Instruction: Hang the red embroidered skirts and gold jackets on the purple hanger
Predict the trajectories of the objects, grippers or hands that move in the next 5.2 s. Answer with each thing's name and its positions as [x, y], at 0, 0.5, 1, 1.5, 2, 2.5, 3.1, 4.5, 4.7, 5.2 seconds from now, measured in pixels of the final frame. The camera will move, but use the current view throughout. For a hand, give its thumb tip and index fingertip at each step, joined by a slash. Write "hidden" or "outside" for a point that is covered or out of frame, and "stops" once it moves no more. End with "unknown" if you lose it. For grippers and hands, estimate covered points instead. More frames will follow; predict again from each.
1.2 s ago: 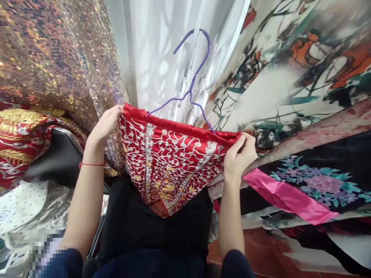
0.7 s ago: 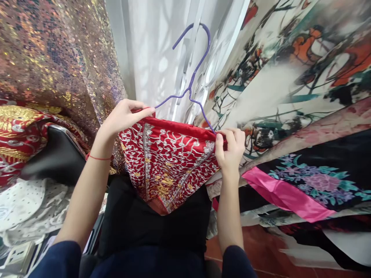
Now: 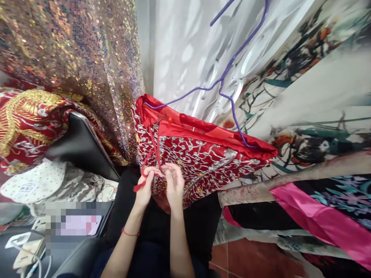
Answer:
left hand: [153, 171]/[156, 172] [155, 175]/[157, 180] [164, 182]/[167, 183] [162, 182]/[165, 182] [153, 149]/[162, 147] [139, 127]/[149, 131] [152, 142]/[152, 129] [150, 141]/[137, 129] [136, 149]/[126, 142] [143, 168]/[143, 167]
right hand: [170, 171]/[167, 167] [161, 175]/[156, 174] unknown

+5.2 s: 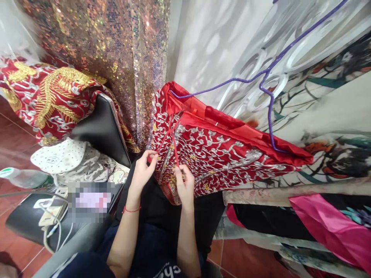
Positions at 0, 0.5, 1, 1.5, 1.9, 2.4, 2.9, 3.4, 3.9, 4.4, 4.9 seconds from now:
red skirt with silver embroidery: [209, 154] [212, 156] [211, 153] [218, 156] [218, 158] [215, 155] [199, 163] [197, 165] [198, 161] [196, 160] [205, 156]
left hand: [158, 155]/[158, 154] [169, 136]/[165, 124] [168, 127]/[169, 128] [164, 115]/[164, 113] [168, 115]/[169, 126] [153, 122]/[160, 126] [179, 118]/[175, 123] [178, 131]/[175, 131] [167, 101]/[165, 100] [162, 96]/[162, 96] [154, 92]/[157, 82]
right hand: [176, 167]/[174, 172] [177, 133]/[179, 128] [179, 131]/[176, 132] [192, 124]/[188, 126] [189, 129]/[185, 133] [179, 138]/[177, 145] [190, 123]/[181, 117] [175, 125]/[170, 121] [203, 114]/[196, 113] [208, 126]/[200, 125] [238, 144]/[238, 136]

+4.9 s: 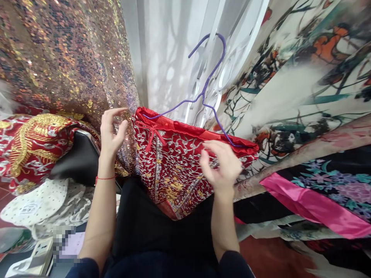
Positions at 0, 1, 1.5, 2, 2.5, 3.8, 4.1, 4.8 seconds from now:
red skirt with silver embroidery: [180, 166] [179, 161] [178, 168] [171, 169] [143, 197] stops
red jacket with gold embroidery: [34, 145] [34, 145] [34, 145] [34, 145] [34, 145] [93, 177] [72, 217] [70, 186]
left hand: [128, 122]/[130, 113] [142, 111]/[140, 119] [140, 121]/[135, 137] [139, 121]/[141, 133] [67, 154]/[82, 154] [0, 155]/outside [36, 172]/outside [55, 173]/[14, 203]
right hand: [202, 150]/[199, 145] [239, 131]/[237, 131] [244, 142]/[236, 146] [239, 143]/[235, 147] [172, 148]/[171, 132] [127, 115]/[133, 120] unknown

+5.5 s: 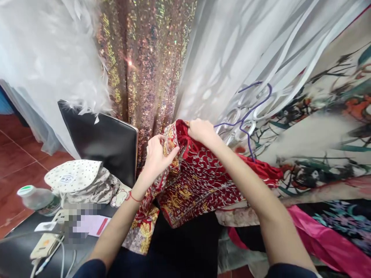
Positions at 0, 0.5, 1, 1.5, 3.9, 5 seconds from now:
red jacket with gold embroidery: [162, 170] [161, 174] [144, 160] [146, 161] [173, 157] [175, 160]
left hand: [176, 149]/[166, 140] [195, 179]/[195, 175] [153, 157]/[149, 158] [155, 167]/[151, 162] [198, 120]/[189, 126] [194, 130]/[186, 131]
right hand: [191, 125]/[192, 126] [192, 130]/[192, 130] [193, 130]/[191, 130] [193, 129]/[191, 130] [207, 107]/[206, 99] [219, 108]/[208, 101]

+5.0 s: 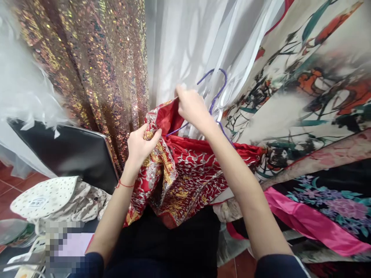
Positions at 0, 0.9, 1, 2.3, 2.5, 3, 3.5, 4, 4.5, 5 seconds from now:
red jacket with gold embroidery: [154, 164] [153, 169] [155, 166] [149, 153] [145, 147] [148, 153] [154, 158] [152, 165] [155, 161] [156, 159]
left hand: [162, 130]/[156, 132] [197, 120]/[193, 125] [202, 116]/[198, 123] [162, 165]/[155, 163] [148, 156]/[143, 148] [146, 118]/[148, 118] [174, 133]/[168, 123] [170, 131]/[166, 129] stops
right hand: [183, 104]/[174, 98] [217, 138]/[211, 143] [213, 141]/[211, 146] [231, 145]/[226, 149] [231, 144]/[226, 150] [231, 144]/[227, 149] [231, 144]/[227, 149] [291, 146]/[278, 149] [296, 162]/[287, 156] [249, 174]/[250, 168]

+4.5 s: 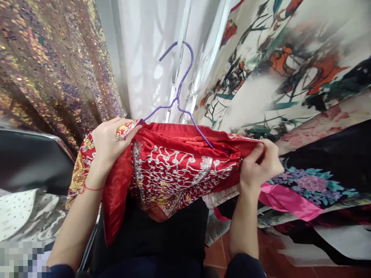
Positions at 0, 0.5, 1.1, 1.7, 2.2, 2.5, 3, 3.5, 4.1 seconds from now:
red jacket with gold embroidery: [121, 166] [124, 162] [122, 145] [124, 142] [125, 142] [124, 143] [128, 145] [126, 134] [148, 155]
left hand: [140, 127]/[135, 125] [139, 128]/[135, 124] [195, 134]/[199, 123] [198, 130]/[198, 125] [193, 122]/[199, 119] [197, 128]/[200, 122] [190, 125]/[201, 122] [193, 131]/[186, 122] [185, 122]/[191, 111]
right hand: [264, 149]/[257, 144] [225, 164]/[225, 158] [223, 159]/[223, 154] [232, 160]/[231, 158] [225, 173]/[223, 168] [245, 164]/[241, 159] [208, 172]/[203, 166] [271, 168]/[267, 163] [166, 182]/[165, 178]

